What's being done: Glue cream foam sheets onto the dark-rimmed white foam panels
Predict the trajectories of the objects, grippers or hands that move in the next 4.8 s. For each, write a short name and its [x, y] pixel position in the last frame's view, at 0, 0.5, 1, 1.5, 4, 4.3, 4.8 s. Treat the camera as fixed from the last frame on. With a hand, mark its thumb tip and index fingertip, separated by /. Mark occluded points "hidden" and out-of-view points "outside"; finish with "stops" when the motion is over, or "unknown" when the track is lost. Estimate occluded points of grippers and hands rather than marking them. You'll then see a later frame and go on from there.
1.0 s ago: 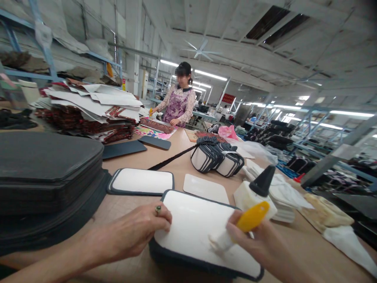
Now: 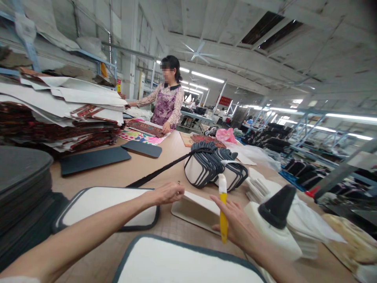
yellow-handled glue brush: [223, 208] [355, 262] outside outside hidden hidden outside
cream foam sheet: [200, 203] [224, 236] outside outside [190, 271] [190, 271] hidden
dark-rimmed white foam panel: [109, 206] [109, 206] [109, 206] [109, 206] [97, 205] hidden outside
left hand: [180, 196]/[180, 200] [151, 186]/[165, 175] outside outside/[149, 268] [127, 192]/[136, 178] unknown
right hand: [219, 222]/[212, 201] [301, 246]/[298, 200] outside/[291, 271] outside/[287, 274] unknown

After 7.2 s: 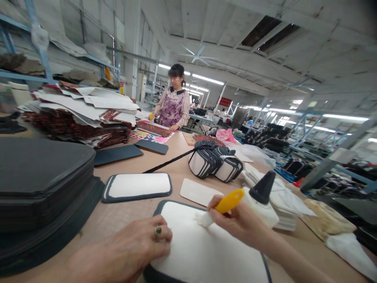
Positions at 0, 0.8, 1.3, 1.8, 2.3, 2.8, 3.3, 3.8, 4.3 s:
yellow-handled glue brush: [224, 206] [326, 250] [242, 193] [219, 192] [289, 191] [289, 254] [275, 256] [274, 251] [266, 248]
cream foam sheet: [200, 193] [200, 193] [208, 191] [203, 179] [227, 182] [223, 276] [213, 264] [217, 252] [212, 251]
left hand: [151, 252]/[166, 267] [163, 209]/[174, 217] [185, 199]/[187, 196] [187, 179]/[188, 181] [192, 156]/[192, 154] [170, 237]/[181, 222] [161, 250]/[176, 220] [161, 232]/[175, 213] [160, 234]/[173, 213]
right hand: [216, 216]/[217, 222] [278, 239]/[277, 240] [231, 186]/[225, 185] [220, 193]/[212, 188] [261, 180]/[265, 166] [260, 233]/[264, 213] [250, 239]/[256, 218] [252, 234]/[255, 215] [250, 234]/[252, 217]

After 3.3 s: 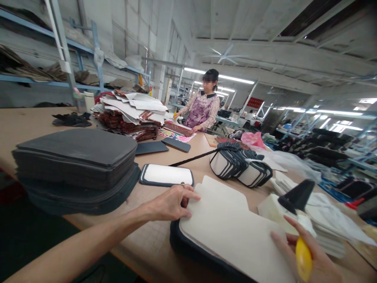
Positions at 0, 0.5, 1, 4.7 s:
yellow-handled glue brush: [303, 258] [301, 251] [292, 247] [301, 190]
cream foam sheet: [234, 236] [239, 225] [234, 224] [222, 215]
dark-rimmed white foam panel: [167, 175] [167, 175] [167, 175] [201, 161]
left hand: [189, 219]/[202, 201] [189, 207]/[200, 197] [188, 209]/[198, 197] [211, 143]/[214, 143]
right hand: [274, 235]/[283, 220] [276, 230]/[282, 215] [274, 229]/[279, 217] [271, 181]/[288, 156]

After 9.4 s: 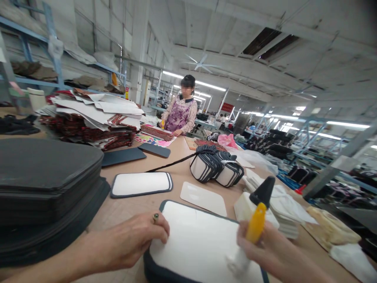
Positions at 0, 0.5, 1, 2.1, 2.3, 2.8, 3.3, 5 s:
yellow-handled glue brush: [253, 232] [243, 197] [220, 199] [302, 255] [288, 263] [277, 261] [273, 259] hidden
cream foam sheet: [203, 198] [205, 198] [201, 191] [221, 247] [217, 253] [212, 254] [200, 238] [189, 220]
left hand: [148, 235]/[166, 247] [186, 204]/[187, 196] [189, 194]/[184, 194] [177, 229]/[185, 204] [169, 233]/[181, 217] [161, 242]/[177, 216] [163, 228]/[175, 211] unknown
right hand: [233, 242]/[239, 250] [232, 189]/[226, 190] [214, 203]/[210, 193] [270, 240]/[271, 216] [262, 244]/[267, 221] [252, 245]/[258, 222] [250, 239]/[254, 218] unknown

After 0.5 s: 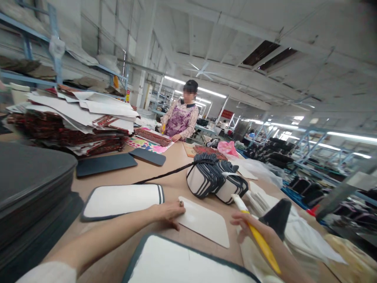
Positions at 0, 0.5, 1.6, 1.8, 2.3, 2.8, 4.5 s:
yellow-handled glue brush: [256, 234] [222, 226] outside outside outside outside hidden
cream foam sheet: [204, 222] [199, 212] outside outside outside outside [181, 262]
left hand: [180, 228]/[182, 218] [183, 215]/[178, 214] outside/[172, 260] outside/[164, 282] outside/[160, 272] outside/[159, 257] unknown
right hand: [241, 221]/[232, 218] [215, 231]/[210, 217] outside/[306, 276] outside outside/[280, 276] outside/[276, 273] unknown

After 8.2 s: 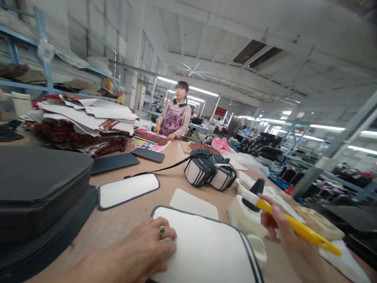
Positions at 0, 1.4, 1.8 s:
yellow-handled glue brush: [289, 222] [196, 186] [189, 189]
left hand: [163, 252]/[176, 247] [177, 200]/[175, 206] [169, 201]/[171, 200]
right hand: [268, 208]/[259, 197] [194, 190]/[194, 192] [186, 192]/[184, 195]

